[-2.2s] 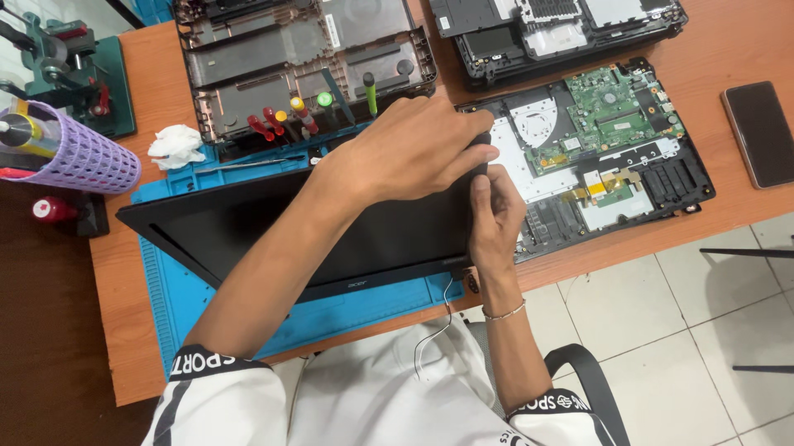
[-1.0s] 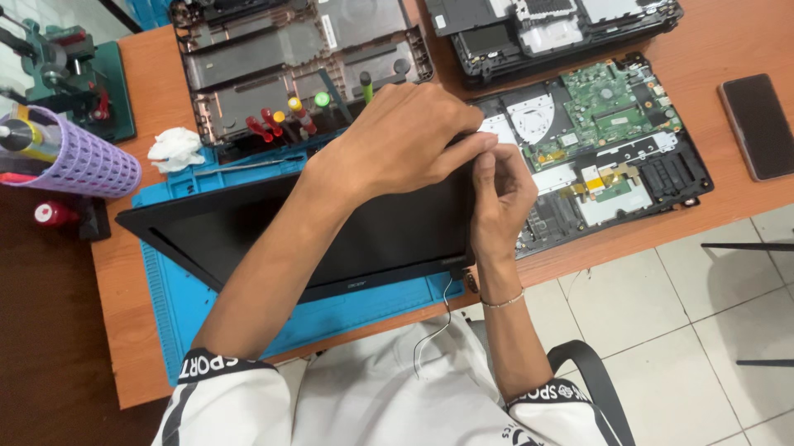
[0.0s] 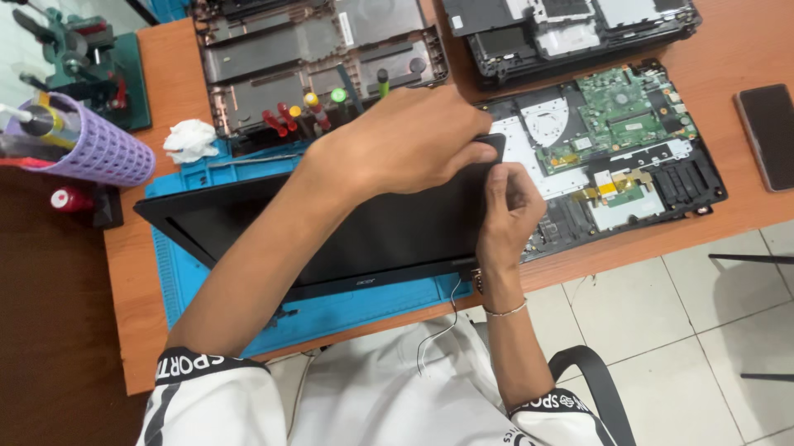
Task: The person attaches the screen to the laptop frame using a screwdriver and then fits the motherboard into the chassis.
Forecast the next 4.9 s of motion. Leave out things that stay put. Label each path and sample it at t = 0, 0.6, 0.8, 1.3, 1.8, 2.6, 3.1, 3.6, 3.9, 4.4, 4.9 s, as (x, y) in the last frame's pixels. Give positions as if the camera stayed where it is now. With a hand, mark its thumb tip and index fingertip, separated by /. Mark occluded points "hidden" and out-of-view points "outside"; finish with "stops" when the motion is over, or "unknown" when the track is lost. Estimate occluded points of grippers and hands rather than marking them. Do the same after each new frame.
black Acer laptop screen assembly: (350, 235) (331, 243) (331, 244) (313, 246) (319, 247) (339, 239) (349, 235) (338, 230) (330, 236) (296, 271) (320, 257)
left hand: (488, 154)/(470, 142) (411, 169)/(404, 147) (369, 180)/(352, 176) (142, 229)/(147, 219) (127, 241)/(154, 240) (206, 291)/(207, 292) (224, 310)/(226, 307) (217, 327)/(219, 320) (213, 350)/(222, 358) (116, 399)/(116, 372) (148, 372)/(138, 380)
right hand: (494, 166)/(485, 181) (483, 155)/(482, 160) (485, 154)/(487, 166) (483, 158)/(495, 190) (497, 166)/(504, 199) (504, 166)/(491, 158) (512, 167)/(500, 156) (491, 151)/(478, 138) (461, 139)/(449, 135) (418, 195)/(409, 159) (441, 182)/(433, 176)

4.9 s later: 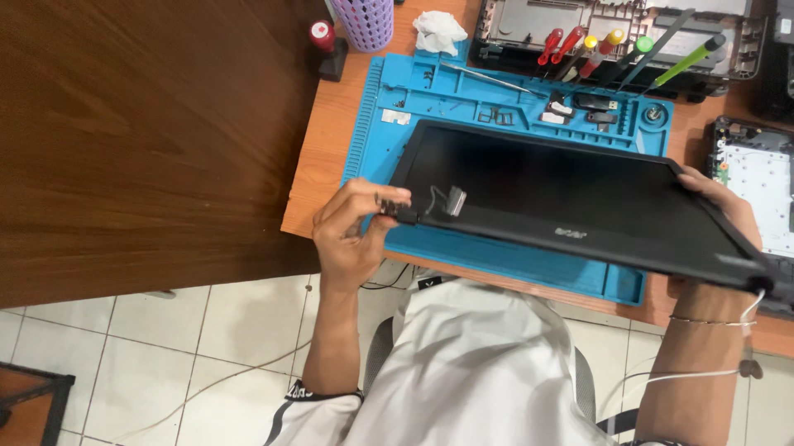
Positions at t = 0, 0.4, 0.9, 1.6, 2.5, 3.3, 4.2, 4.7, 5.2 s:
black Acer laptop screen assembly: (564, 192) (577, 171) (575, 164) (576, 151) (576, 147) (574, 152) (576, 140) (596, 144) (616, 148)
left hand: (402, 207)/(388, 209) (423, 162)/(411, 160) (415, 155)/(405, 151) (430, 162)/(414, 121) (440, 160)/(435, 145) (434, 159)/(423, 138) (434, 156)/(400, 145) (494, 155)/(495, 149) (538, 159)/(542, 159)
right hand: (696, 186)/(680, 177) (710, 176)/(679, 179) unknown

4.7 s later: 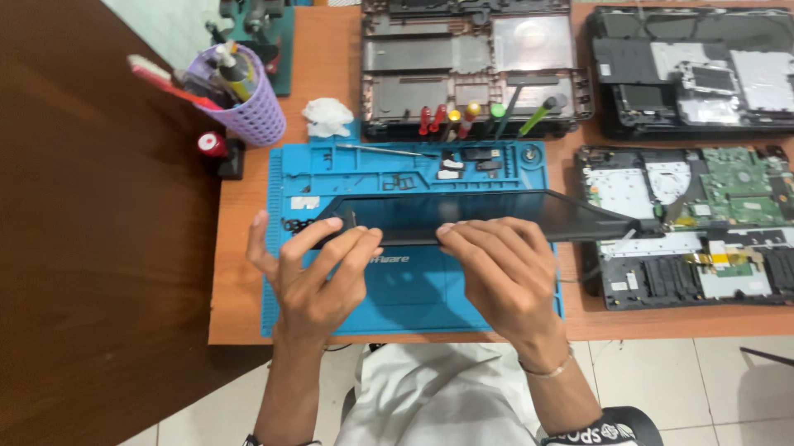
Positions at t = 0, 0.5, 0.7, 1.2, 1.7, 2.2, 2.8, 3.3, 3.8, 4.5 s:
black Acer laptop screen assembly: (459, 214) (478, 212) (479, 212) (472, 217) (466, 218) (469, 219) (474, 217) (476, 222) (475, 241) (459, 273)
left hand: (381, 239)/(378, 237) (420, 233)/(421, 236) (473, 237)/(477, 230) (513, 237)/(516, 230) (543, 239)/(549, 233) (598, 242)/(610, 229) (611, 238)/(623, 223) (609, 244)/(622, 228) (582, 274)/(601, 255) (549, 350)/(563, 333)
right hand: (450, 238)/(446, 230) (537, 229)/(535, 222) (540, 228)/(539, 223) (582, 238)/(580, 236) (625, 227)/(638, 216) (624, 226)/(638, 221) (632, 241)/(631, 211) (630, 245)/(615, 222) (622, 266)/(627, 261) (569, 321)/(552, 322)

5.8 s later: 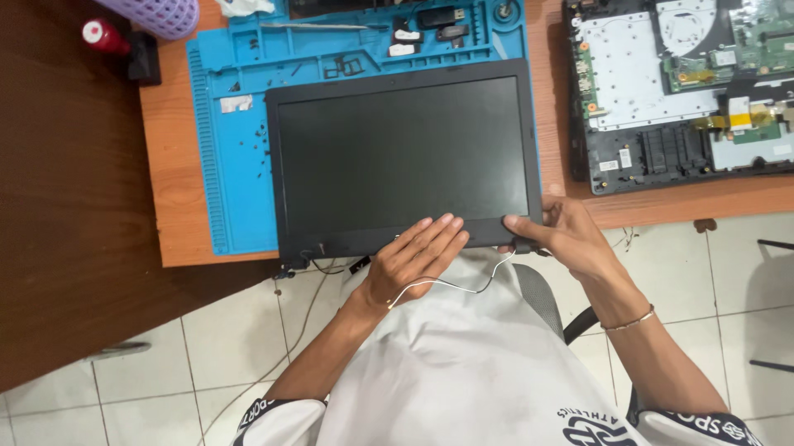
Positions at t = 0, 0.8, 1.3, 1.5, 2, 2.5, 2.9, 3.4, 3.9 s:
black Acer laptop screen assembly: (403, 161) (396, 166) (395, 172) (392, 169) (392, 172) (397, 173) (400, 174) (417, 180) (420, 172)
left hand: (442, 247)/(462, 233) (419, 246)/(431, 234) (480, 250)/(501, 226) (481, 253)/(501, 231) (482, 254)/(501, 234) (483, 257)/(504, 237) (482, 261)/(503, 244) (436, 246)/(438, 215) (282, 189)/(297, 177)
right hand: (509, 220)/(508, 218) (517, 222)/(509, 215) (520, 214)/(511, 214) (517, 207)/(508, 204) (520, 182)/(517, 171) (520, 151)/(518, 137) (523, 129)/(517, 132) (533, 116)/(527, 110) (550, 119)/(536, 118)

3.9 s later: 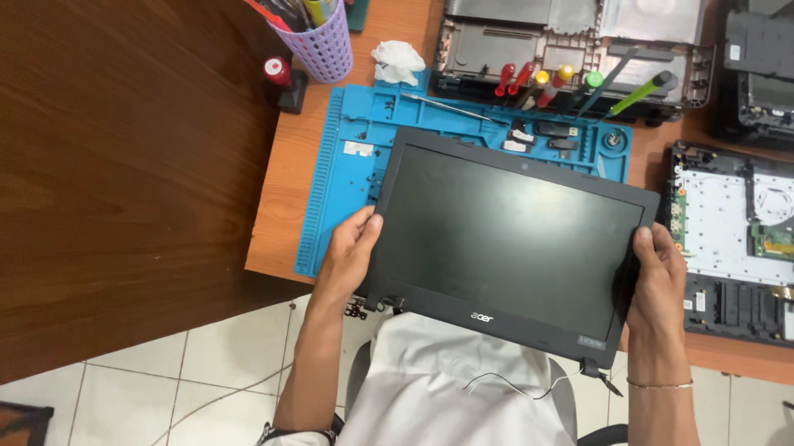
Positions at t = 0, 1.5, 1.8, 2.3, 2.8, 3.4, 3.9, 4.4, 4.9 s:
black Acer laptop screen assembly: (506, 239) (495, 264) (491, 259) (490, 253) (485, 234) (491, 237) (493, 242) (505, 237) (517, 224)
left hand: (379, 217)/(391, 209) (443, 183)/(423, 191) (488, 181)/(457, 187) (574, 186)/(546, 190) (646, 188)/(623, 182) (653, 196)/(604, 187) (618, 188)/(608, 183) (546, 173)/(522, 168) (402, 151)/(395, 178)
right hand: (641, 229)/(625, 223) (625, 232)/(609, 223) (625, 229)/(606, 221) (627, 227)/(605, 221) (620, 250)/(588, 241) (620, 262)/(592, 251) (617, 259)/(588, 248) (628, 267)/(608, 255) (644, 264)/(623, 246)

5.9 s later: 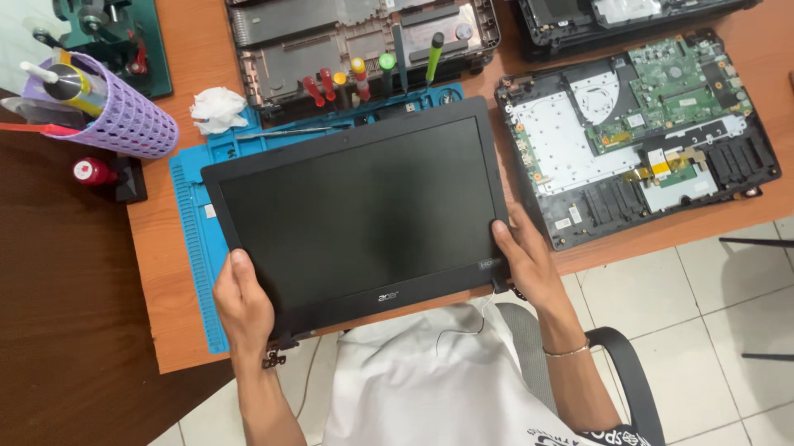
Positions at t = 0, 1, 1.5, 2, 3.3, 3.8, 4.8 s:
black Acer laptop screen assembly: (366, 221) (388, 207) (380, 206) (378, 204) (336, 198) stops
laptop chassis with green motherboard: (635, 134) (635, 134) (635, 134) (635, 134) (591, 159) (563, 150) (477, 233)
left hand: (238, 251)/(254, 279) (269, 245)/(261, 231) (272, 241)/(259, 231) (270, 237)/(266, 244) (500, 185)/(482, 162) (447, 158)/(438, 153) (321, 233)/(357, 227)
right hand: (499, 220)/(487, 209) (495, 211)/(510, 200) (488, 208)/(503, 197) (509, 190)/(518, 191) (731, 150)/(731, 134) (711, 172)/(712, 137) (595, 162)/(569, 147)

